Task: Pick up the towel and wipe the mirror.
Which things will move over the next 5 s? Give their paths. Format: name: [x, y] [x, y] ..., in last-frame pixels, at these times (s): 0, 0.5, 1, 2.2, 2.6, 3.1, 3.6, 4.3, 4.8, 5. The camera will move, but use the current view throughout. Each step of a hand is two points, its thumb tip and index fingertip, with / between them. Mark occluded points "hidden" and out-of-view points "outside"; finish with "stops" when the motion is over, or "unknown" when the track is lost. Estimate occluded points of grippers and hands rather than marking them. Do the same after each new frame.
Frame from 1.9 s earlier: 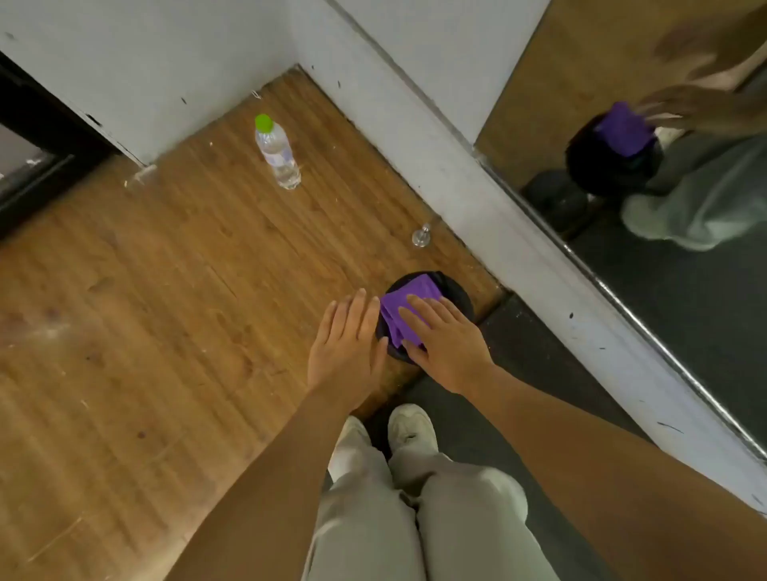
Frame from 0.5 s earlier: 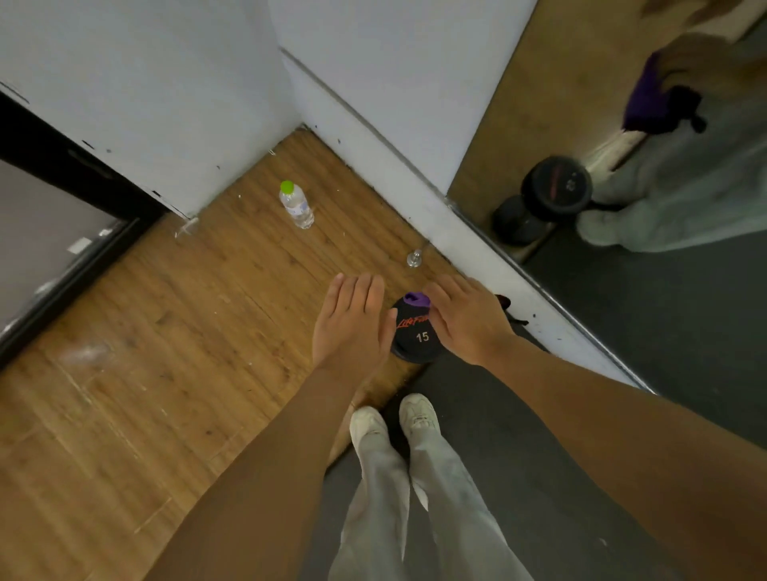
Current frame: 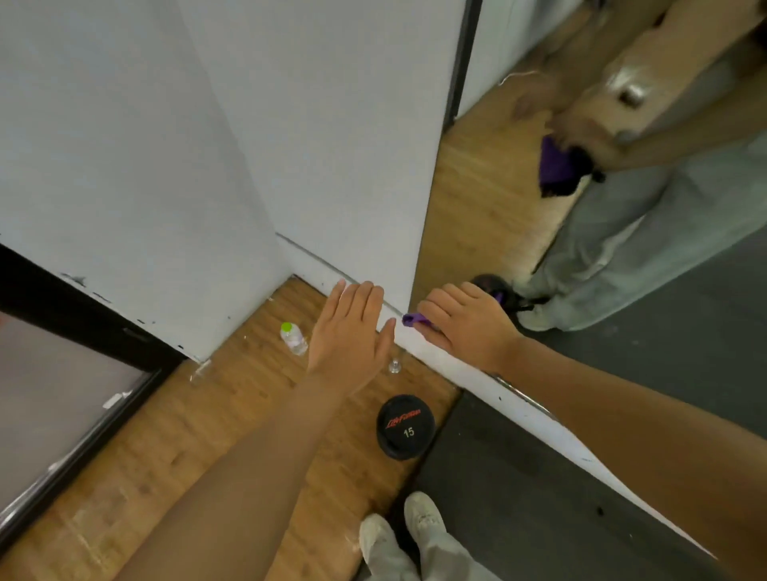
purple and black towel: [439, 322] [584, 165] outside hidden hidden hidden hidden hidden hidden hidden
left hand: [388, 314]/[369, 288] [512, 160]/[483, 129] outside unknown
right hand: [414, 315]/[426, 310] [550, 149]/[573, 147] unknown

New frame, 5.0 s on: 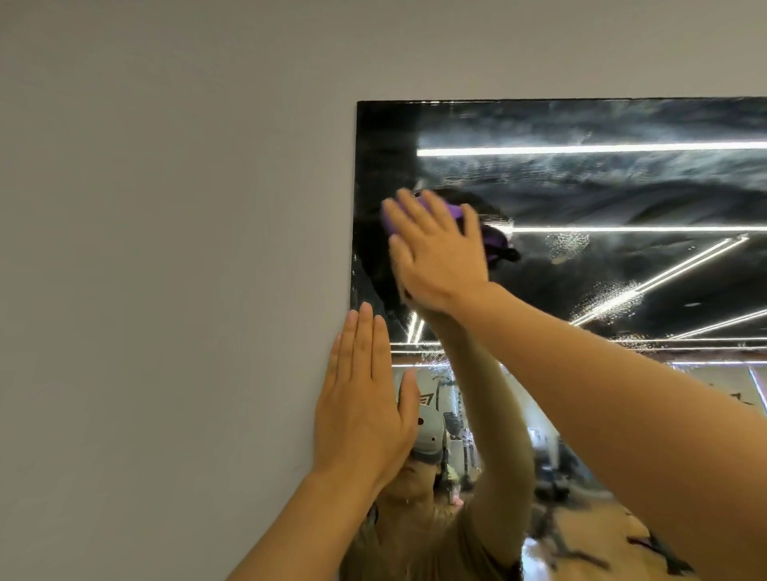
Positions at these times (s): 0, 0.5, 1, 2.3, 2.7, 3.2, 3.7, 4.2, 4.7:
purple and black towel: [425, 235] [409, 240] [441, 230] [524, 239] [597, 210] [687, 209] [635, 229] [634, 236] [730, 219]
left hand: [410, 369]/[377, 316] [422, 367]/[375, 308] [424, 356]/[391, 316] [516, 345]/[425, 296] [517, 334]/[454, 292] [513, 337]/[453, 299] [536, 338]/[486, 294] [555, 328]/[488, 296] [584, 332]/[521, 289]
right hand: [395, 229]/[389, 192] [386, 241]/[375, 204] [416, 228]/[405, 192] [504, 242]/[488, 204] [575, 202]/[571, 166] [662, 200]/[662, 170] [607, 223]/[600, 183] [610, 241]/[597, 200] [702, 211]/[698, 174]

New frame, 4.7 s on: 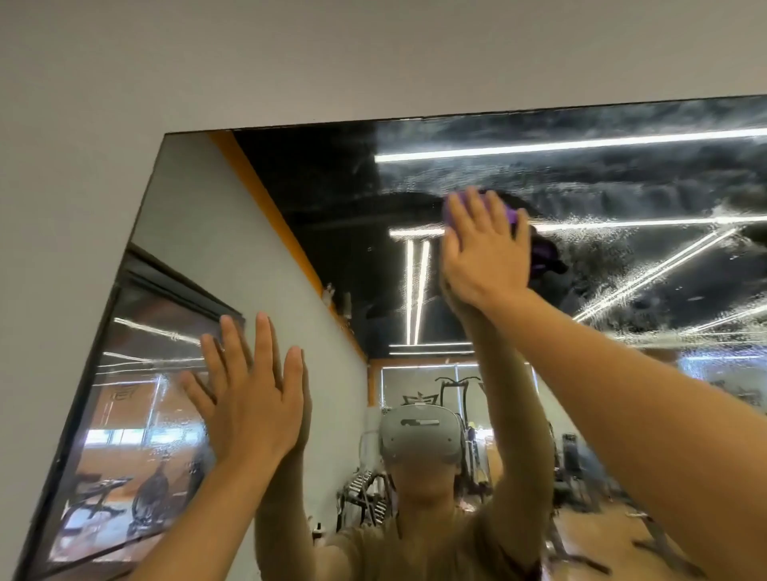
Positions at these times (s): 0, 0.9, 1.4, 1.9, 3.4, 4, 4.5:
purple and black towel: [482, 232] [493, 238] [512, 293] [531, 348] [545, 411] [571, 493] [554, 401]
left hand: [291, 350]/[251, 309] [290, 343]/[272, 311] [313, 353]/[276, 314] [320, 359]/[278, 316] [333, 367]/[284, 316] stops
right hand: [448, 227]/[455, 189] [466, 240]/[461, 202] [488, 307]/[468, 266] [504, 375]/[484, 328] [516, 448]/[487, 392] [553, 544]/[512, 476] [526, 428]/[503, 371]

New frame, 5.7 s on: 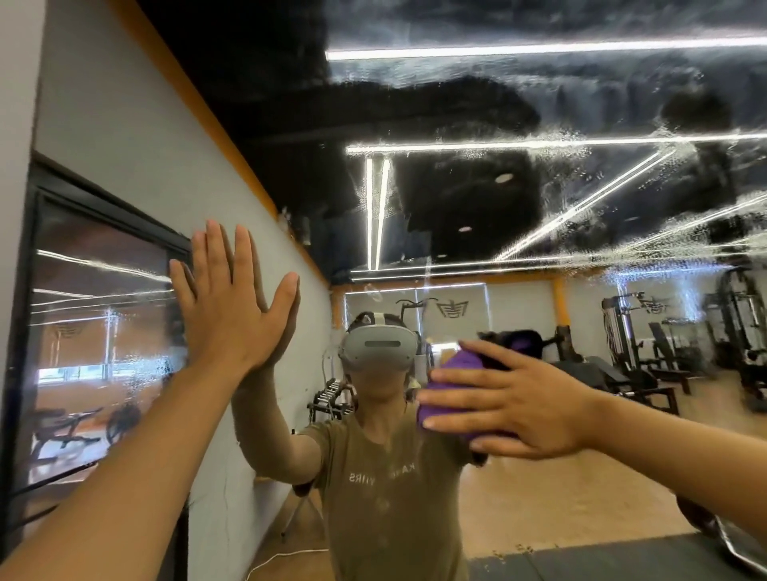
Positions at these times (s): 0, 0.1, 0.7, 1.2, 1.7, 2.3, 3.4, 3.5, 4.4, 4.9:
purple and black towel: [472, 393] [458, 311] [426, 335] [406, 305] [399, 322] [384, 200] [369, 263] [360, 353] [326, 360] [307, 243]
left hand: [291, 272]/[235, 223] [291, 272]/[235, 222] [291, 272]/[236, 221] [282, 277]/[234, 224] [273, 289]/[234, 231] [266, 297]/[235, 237] [258, 305]/[235, 249] [258, 307]/[233, 249] [226, 343]/[210, 284] [210, 360]/[198, 300]
right hand: [464, 429]/[420, 403] [444, 346]/[408, 317] [406, 376]/[371, 340] [390, 339]/[355, 309] [376, 355]/[350, 311] [356, 215]/[340, 175] [341, 287]/[328, 240] [339, 393]/[311, 347] [303, 399]/[276, 354] [287, 270]/[263, 231]

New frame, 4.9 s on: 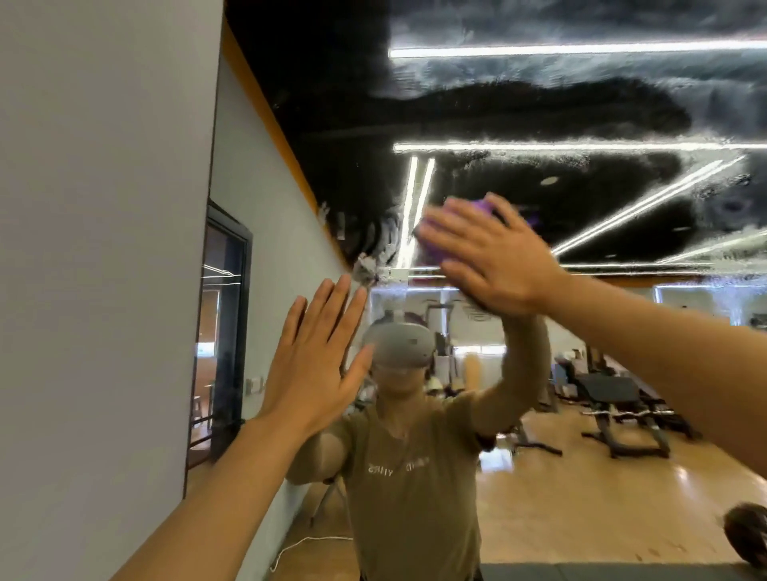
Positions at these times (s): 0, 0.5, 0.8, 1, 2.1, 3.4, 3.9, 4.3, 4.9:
purple and black towel: [465, 236] [451, 377] [449, 394] [435, 232] [421, 179] [376, 288] [379, 250] [372, 282] [360, 199]
left hand: [371, 341]/[357, 285] [369, 343]/[356, 284] [368, 345]/[352, 284] [367, 345]/[349, 286] [345, 345]/[327, 291] [312, 343]/[306, 290] [303, 342]/[303, 289] [297, 341]/[292, 289] [275, 347]/[269, 294]
right hand: [444, 260]/[419, 222] [442, 416]/[407, 379] [445, 425]/[402, 407] [415, 254]/[390, 221] [390, 188]/[378, 150] [345, 304]/[344, 258] [347, 260]/[348, 218] [343, 292]/[349, 247] [328, 202]/[329, 161]

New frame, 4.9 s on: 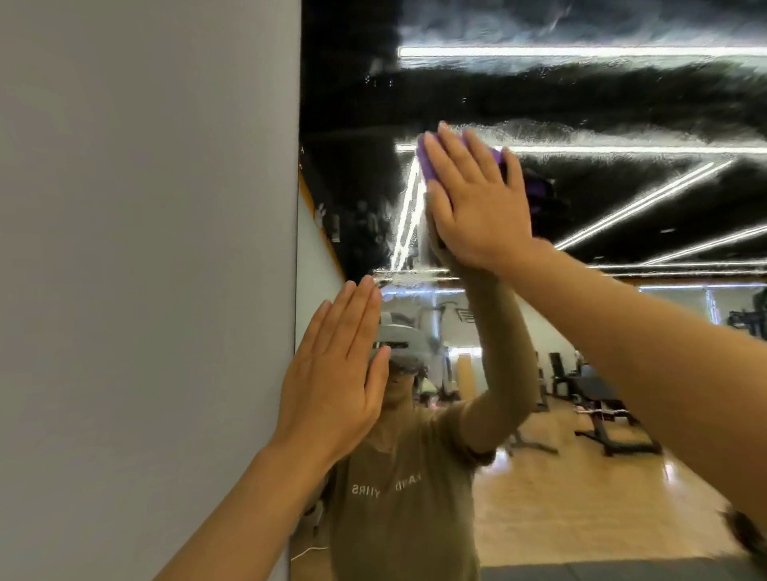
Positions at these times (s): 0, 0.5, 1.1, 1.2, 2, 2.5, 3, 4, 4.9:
purple and black towel: [465, 181] [461, 366] [428, 160] [419, 194] [393, 168] [354, 297] [342, 261] [366, 448] [405, 479]
left hand: [385, 343]/[373, 284] [370, 350]/[358, 292] [365, 352]/[356, 294] [357, 353]/[341, 293] [316, 309]/[307, 172] [296, 327]/[309, 180] [292, 328]/[301, 185] [320, 293]/[314, 220] [341, 312]/[323, 248]
right hand: [433, 183]/[429, 140] [435, 395]/[419, 338] [397, 171]/[392, 127] [391, 210]/[383, 166] [367, 178]/[355, 134] [346, 332]/[308, 304] [318, 287]/[302, 244] [356, 501]/[313, 459] [402, 533]/[355, 492]

